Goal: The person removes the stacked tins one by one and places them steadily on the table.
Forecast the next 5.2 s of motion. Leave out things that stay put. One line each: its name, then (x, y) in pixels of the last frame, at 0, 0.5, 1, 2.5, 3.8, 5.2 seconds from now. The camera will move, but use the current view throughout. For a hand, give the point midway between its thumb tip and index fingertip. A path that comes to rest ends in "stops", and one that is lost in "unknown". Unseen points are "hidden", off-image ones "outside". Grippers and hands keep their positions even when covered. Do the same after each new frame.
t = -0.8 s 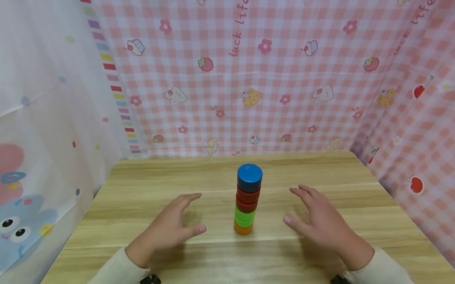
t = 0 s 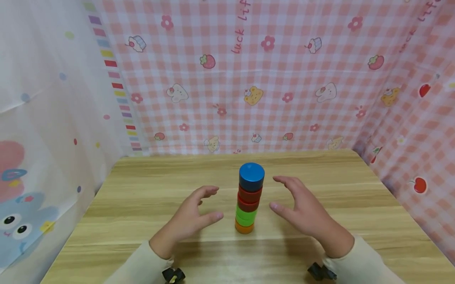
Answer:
blue round tin: (251, 176) (251, 176) (251, 176) (250, 176) (267, 164) (268, 168)
left hand: (221, 196) (231, 189) (241, 183) (252, 181) (252, 184) unknown
right hand: (268, 187) (263, 177) (257, 167) (248, 172) (264, 160) (265, 165)

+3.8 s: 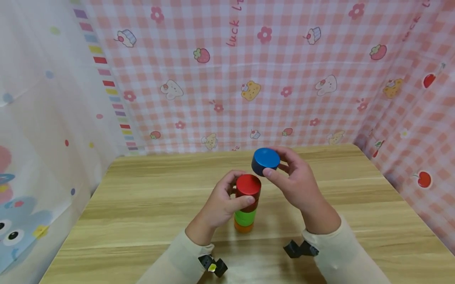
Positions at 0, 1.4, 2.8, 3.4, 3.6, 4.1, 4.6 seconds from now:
blue round tin: (265, 162) (267, 166) (265, 180) (264, 183) stops
right hand: (262, 158) (264, 163) (262, 177) (259, 182) (260, 182) (262, 175) (268, 164)

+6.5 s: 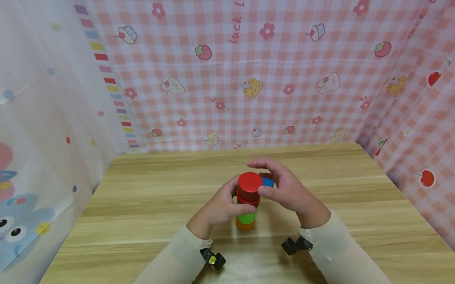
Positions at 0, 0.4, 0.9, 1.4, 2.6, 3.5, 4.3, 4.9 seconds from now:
red round tin: (250, 185) (250, 186) (250, 186) (253, 182) (277, 165) (291, 162) (292, 165) (292, 171)
right hand: (249, 174) (245, 180) (243, 182) (246, 179) (271, 162) (283, 159) (284, 162) (285, 168)

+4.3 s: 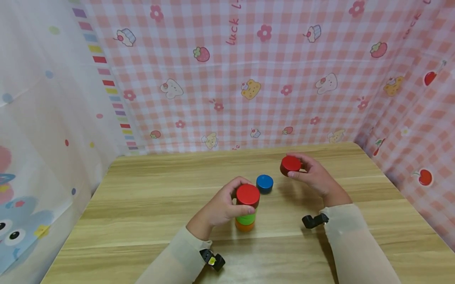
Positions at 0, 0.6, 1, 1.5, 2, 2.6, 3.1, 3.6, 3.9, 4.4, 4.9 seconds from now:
red round tin: (290, 166) (291, 171) (288, 175) (286, 178) stops
right hand: (283, 163) (284, 169) (281, 172) (279, 175) (278, 178) (279, 179) (279, 174) (282, 167) (284, 161) (279, 156) (272, 157)

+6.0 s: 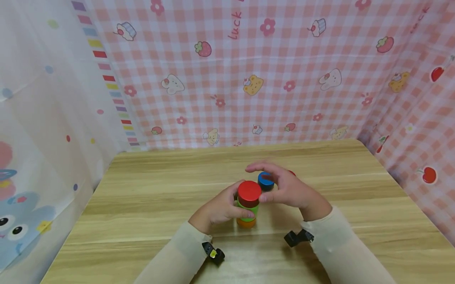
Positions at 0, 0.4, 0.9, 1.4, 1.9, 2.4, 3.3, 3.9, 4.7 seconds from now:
red round tin: (249, 193) (249, 193) (249, 194) (253, 190) (264, 180) (276, 170) (294, 162) (302, 161) (308, 165)
right hand: (250, 181) (244, 187) (242, 191) (245, 187) (256, 177) (267, 168) (286, 159) (294, 158) (299, 162)

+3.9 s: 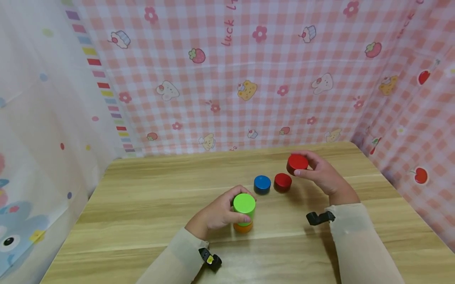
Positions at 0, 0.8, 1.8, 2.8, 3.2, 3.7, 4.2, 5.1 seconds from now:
red round tin: (297, 164) (303, 168) (305, 173) (304, 178) stops
right hand: (288, 161) (294, 165) (296, 170) (295, 176) (295, 176) (295, 173) (300, 163) (297, 147)

